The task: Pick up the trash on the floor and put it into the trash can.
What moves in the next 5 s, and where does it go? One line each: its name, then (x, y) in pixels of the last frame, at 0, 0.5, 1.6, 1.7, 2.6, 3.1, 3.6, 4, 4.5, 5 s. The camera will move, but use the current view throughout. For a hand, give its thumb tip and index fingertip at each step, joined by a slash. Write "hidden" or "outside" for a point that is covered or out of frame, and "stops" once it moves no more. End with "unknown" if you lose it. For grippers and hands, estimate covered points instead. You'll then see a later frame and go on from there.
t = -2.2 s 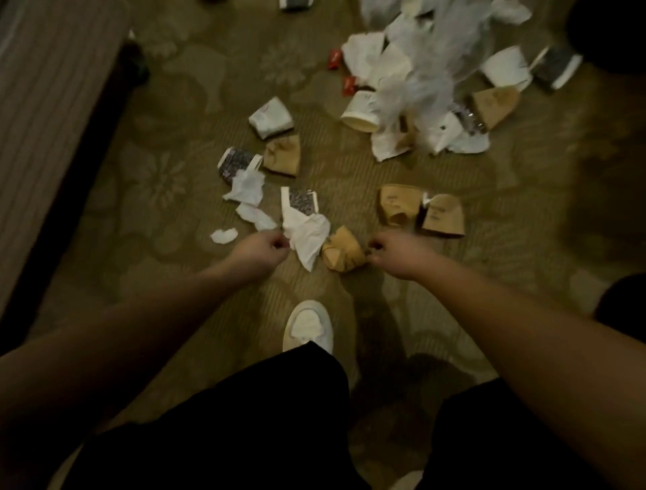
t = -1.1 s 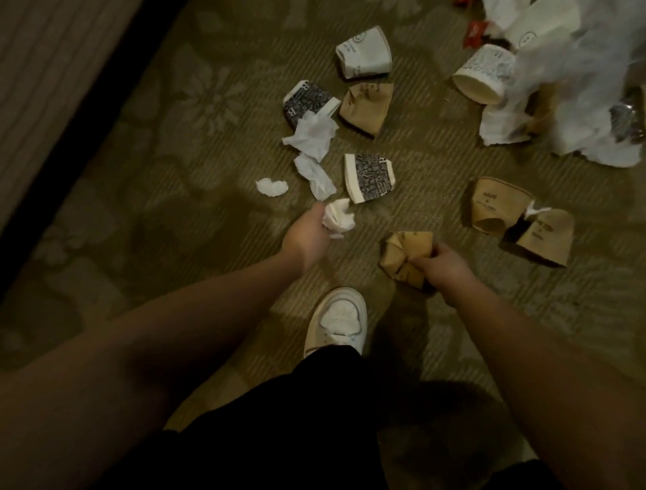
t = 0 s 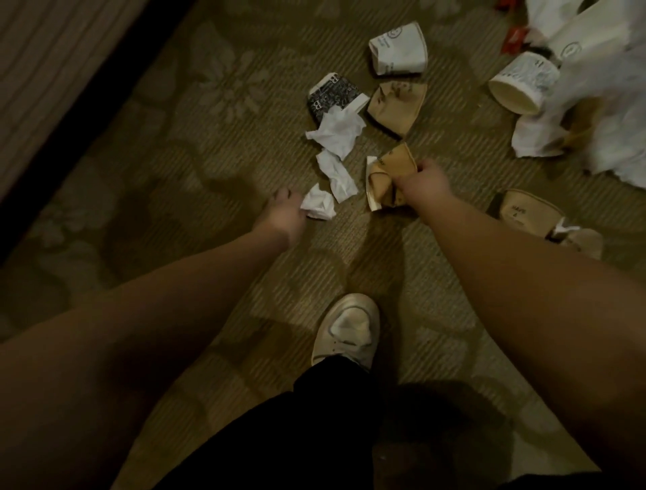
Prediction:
large crumpled white tissue: (318, 203) (346, 175) (349, 135) (347, 133) (507, 213) (515, 216) (543, 212) outside outside outside
narrow white tissue: (337, 176) (332, 163) hidden hidden hidden hidden hidden hidden hidden hidden
crumpled white tissue: (337, 130) (337, 130) (352, 125) (351, 123) hidden hidden hidden hidden hidden hidden
crushed brown paper cup: (392, 176) (439, 215) (472, 214) (476, 216) (609, 259) (587, 263) outside outside hidden outside
flattened black patterned cup: (373, 186) (411, 218) (436, 226) (439, 227) (565, 239) (556, 235) (630, 249) outside hidden outside
flattened brown paper cup: (528, 213) (528, 213) (528, 213) (528, 213) (528, 213) (540, 231) (579, 231) outside hidden hidden
left hand: (302, 207)/(296, 196) (345, 183)/(348, 183) (338, 136)/(341, 136) (338, 136)/(340, 135) (524, 214)/(515, 211) (524, 205)/(519, 197) (554, 211)/(559, 197) outside outside outside
right hand: (395, 169)/(408, 165) (442, 219)/(449, 210) (473, 219)/(476, 207) (478, 221)/(481, 209) (599, 264)/(596, 261) (581, 256)/(600, 269) outside outside unknown

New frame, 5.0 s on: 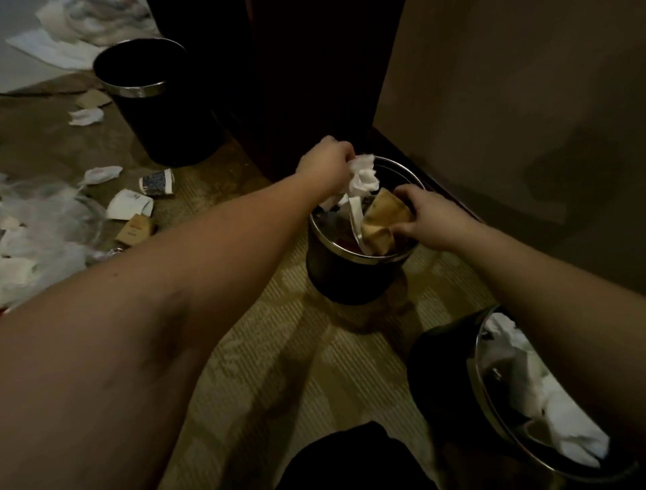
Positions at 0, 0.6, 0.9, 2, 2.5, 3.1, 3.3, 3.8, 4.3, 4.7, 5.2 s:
large crumpled white tissue: (361, 177) (345, 213) (345, 213) hidden hidden hidden hidden hidden hidden hidden hidden
small white paper scrap: hidden hidden hidden (139, 341) (150, 337) (20, 358) (9, 345) hidden hidden hidden hidden
white doodle-print paper cup: (25, 322) (25, 322) (25, 322) (25, 322) (25, 322) (25, 322) (25, 322) (30, 329) (34, 352) (47, 368) (56, 376)
left hand: (347, 165)/(352, 153) (333, 197)/(337, 177) (264, 183)/(267, 169) outside outside outside outside outside outside outside outside
right hand: (387, 229)/(395, 188) (381, 204)/(383, 179) (328, 174)/(330, 155) (140, 356)/(134, 330) (143, 341)/(148, 331) outside/(24, 357) outside/(13, 341) outside/(7, 327) outside/(17, 343) (8, 370)/(19, 357) (20, 386)/(28, 375)

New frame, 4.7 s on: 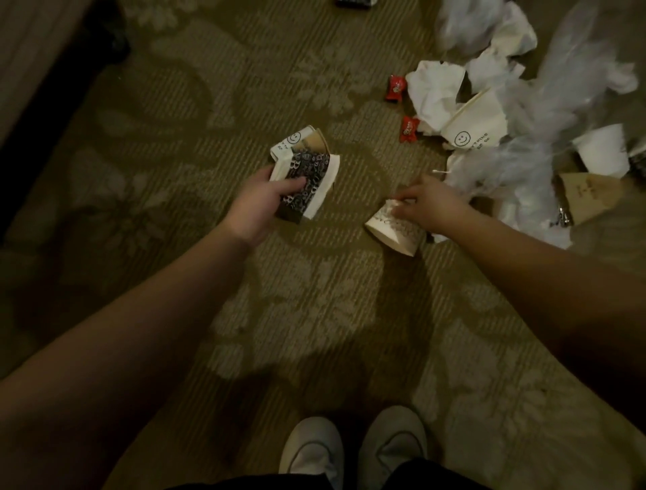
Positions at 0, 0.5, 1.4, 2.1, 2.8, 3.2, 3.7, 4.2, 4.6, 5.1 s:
small white paper scrap: hidden hidden (521, 176) hidden hidden outside outside outside hidden hidden
black patterned paper cup: (306, 183) (300, 146) (430, 88) hidden hidden outside outside outside stops
creased brown paper cup: (315, 143) (313, 117) (457, 40) hidden hidden outside outside outside stops
flattened white smiley cup: (290, 143) (290, 143) hidden hidden hidden outside outside outside stops
white doodle-print paper cup: (396, 228) (397, 246) (480, 210) outside outside outside outside outside outside outside
left hand: (304, 186)/(304, 172) (303, 144)/(294, 142) (424, 96)/(421, 92) unknown
right hand: (391, 207)/(392, 195) (385, 233)/(384, 220) (509, 185)/(507, 169) unknown

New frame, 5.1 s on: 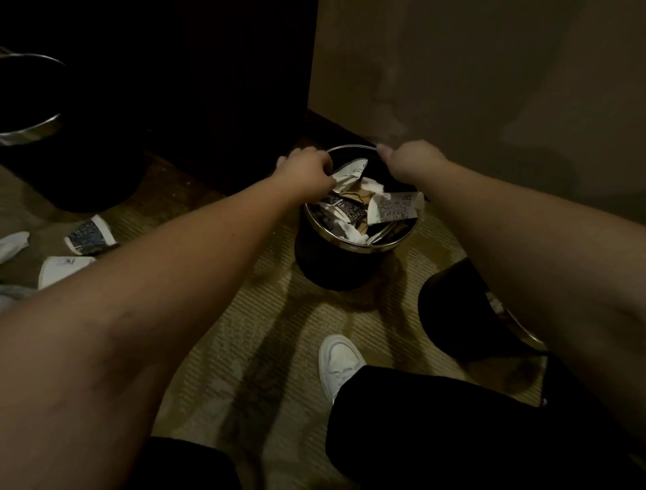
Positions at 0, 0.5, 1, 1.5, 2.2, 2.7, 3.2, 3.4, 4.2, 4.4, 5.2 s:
clear plastic bag: (4, 407) (4, 407) (4, 407) (20, 403) outside outside outside outside (14, 460) (18, 465) (40, 447)
left hand: (333, 175)/(329, 159) (167, 207)/(164, 190) outside (30, 426)/outside outside outside outside outside outside/(23, 422) outside/(34, 435) (44, 437)/(39, 441)
right hand: (375, 143)/(405, 160) (230, 197)/(239, 197) (63, 313)/(75, 297) (61, 408)/(7, 372) outside outside outside outside (7, 468)/outside (21, 458)/(4, 456) (69, 412)/(80, 392)

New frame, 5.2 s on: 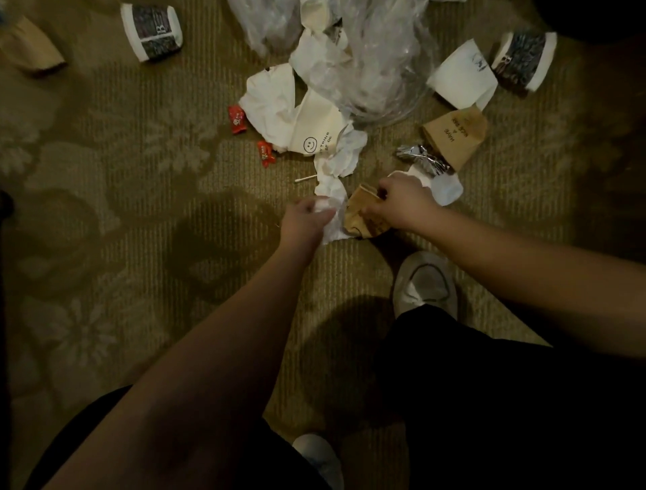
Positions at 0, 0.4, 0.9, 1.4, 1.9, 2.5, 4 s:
clear plastic bag: (325, 207) hidden hidden hidden hidden hidden outside
white paper napkin: (333, 204) (345, 219) (328, 226) (324, 232) (324, 235) (346, 263) hidden
squashed brown paper cup: (364, 211) (405, 237) (396, 214) (397, 226) (396, 245) (394, 247) outside
white cartoon-print paper cup: (412, 177) (412, 177) (412, 177) (400, 216) (401, 245) (399, 249) hidden
left hand: (335, 206)/(325, 199) (342, 225)/(348, 205) (331, 240)/(325, 225) (328, 241)/(303, 212) (325, 233)/(285, 202) (334, 259)/(320, 232) outside
right hand: (362, 209)/(377, 201) (406, 233)/(413, 220) (391, 209)/(398, 177) (392, 218)/(416, 187) (391, 232)/(412, 213) (391, 234)/(409, 218) outside

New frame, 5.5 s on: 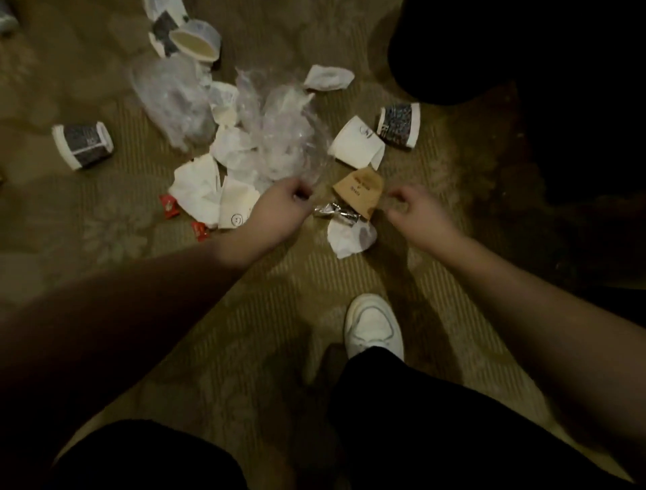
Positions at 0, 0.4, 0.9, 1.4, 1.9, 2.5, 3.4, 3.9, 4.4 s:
brown paper cup with lettering: (359, 191) (354, 186) (363, 200) (396, 227) (384, 243) (321, 243) (353, 236) stops
flat white tissue: (351, 237) (351, 237) (351, 237) (351, 237) (351, 237) (351, 237) (334, 224) stops
wrinkled white tissue: (271, 217) (271, 217) (283, 225) (281, 247) (275, 249) (279, 242) (276, 268) (265, 290) (254, 229)
left hand: (313, 200)/(313, 197) (286, 249)/(267, 226) (280, 239)/(274, 237) (292, 281)/(292, 253) (277, 274)/(276, 267) (269, 256)/(269, 249) (269, 283)/(272, 263) (261, 296)/(265, 280) (247, 215)/(241, 208)
right hand: (385, 209)/(386, 194) (352, 199)/(365, 170) (365, 196)/(379, 189) (400, 229)/(409, 223) (388, 241)/(384, 220) (319, 245)/(316, 216) (352, 245)/(355, 213) (351, 244)/(356, 221) (353, 244)/(358, 215)

